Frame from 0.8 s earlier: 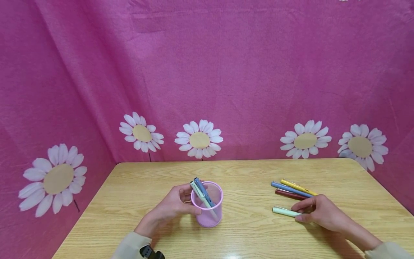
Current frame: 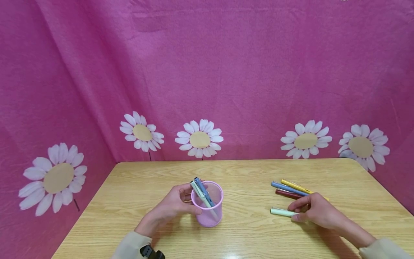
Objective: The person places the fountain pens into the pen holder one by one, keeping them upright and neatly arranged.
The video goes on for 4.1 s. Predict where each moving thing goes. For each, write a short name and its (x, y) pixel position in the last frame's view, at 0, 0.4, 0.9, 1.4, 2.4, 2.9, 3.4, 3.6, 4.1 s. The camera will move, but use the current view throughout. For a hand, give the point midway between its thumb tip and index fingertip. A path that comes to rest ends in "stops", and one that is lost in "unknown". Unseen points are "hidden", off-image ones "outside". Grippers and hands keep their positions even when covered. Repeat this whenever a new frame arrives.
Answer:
pale green fountain pen: (294, 214) (290, 215) (290, 214) (289, 215) (284, 213) (279, 211) (270, 207) (265, 205) (254, 201)
right hand: (289, 210) (286, 211) (284, 211) (284, 212) (279, 210) (274, 208) (265, 204) (260, 202) (249, 196)

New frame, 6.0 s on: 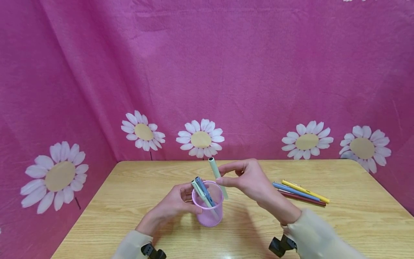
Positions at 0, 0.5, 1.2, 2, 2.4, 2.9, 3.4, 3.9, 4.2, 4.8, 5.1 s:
pale green fountain pen: (219, 178) (211, 178) (208, 188) (207, 194) (206, 196) stops
right hand: (219, 174) (212, 174) (209, 183) (207, 189) (206, 191) (223, 186) (256, 186) (276, 191) (284, 192) (295, 194) (295, 194)

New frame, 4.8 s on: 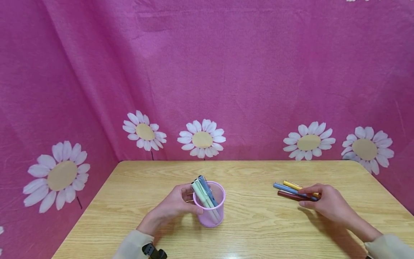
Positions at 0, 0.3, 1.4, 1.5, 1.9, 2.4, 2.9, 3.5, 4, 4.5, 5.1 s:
dark red fountain pen: (301, 199) (301, 199) (300, 203) (300, 204) (297, 207) (291, 209) (287, 210) stops
right hand: (296, 195) (296, 195) (294, 201) (293, 202) (289, 204) (284, 206) (281, 206) stops

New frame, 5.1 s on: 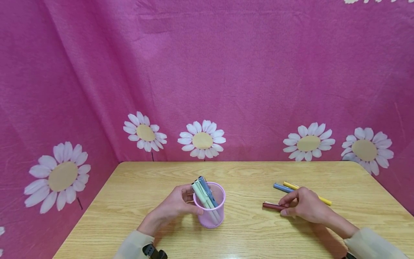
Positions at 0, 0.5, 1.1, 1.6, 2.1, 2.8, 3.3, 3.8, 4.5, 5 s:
dark red fountain pen: (285, 209) (282, 206) (276, 203) (269, 199) (260, 197) (246, 190) (235, 186) (228, 180) (216, 179) (210, 182)
right hand: (279, 206) (275, 204) (270, 200) (262, 197) (256, 194) (243, 187) (235, 182) (229, 176) (216, 175) (211, 178)

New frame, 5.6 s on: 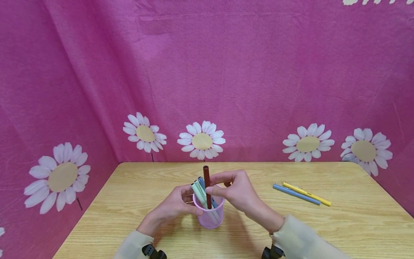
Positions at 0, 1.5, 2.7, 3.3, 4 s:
dark red fountain pen: (208, 188) (202, 204) stops
right hand: (209, 183) (207, 191) (264, 194) (289, 197) (293, 191)

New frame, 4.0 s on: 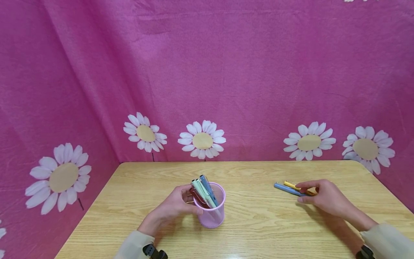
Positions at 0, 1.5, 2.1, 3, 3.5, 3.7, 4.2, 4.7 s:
blue fountain pen: (297, 193) (291, 201) (287, 204) (277, 206) (278, 207) (279, 207) (276, 208) (275, 208)
right hand: (294, 190) (284, 197) (280, 200) (272, 200) (269, 202) (270, 202) (268, 205) (267, 205)

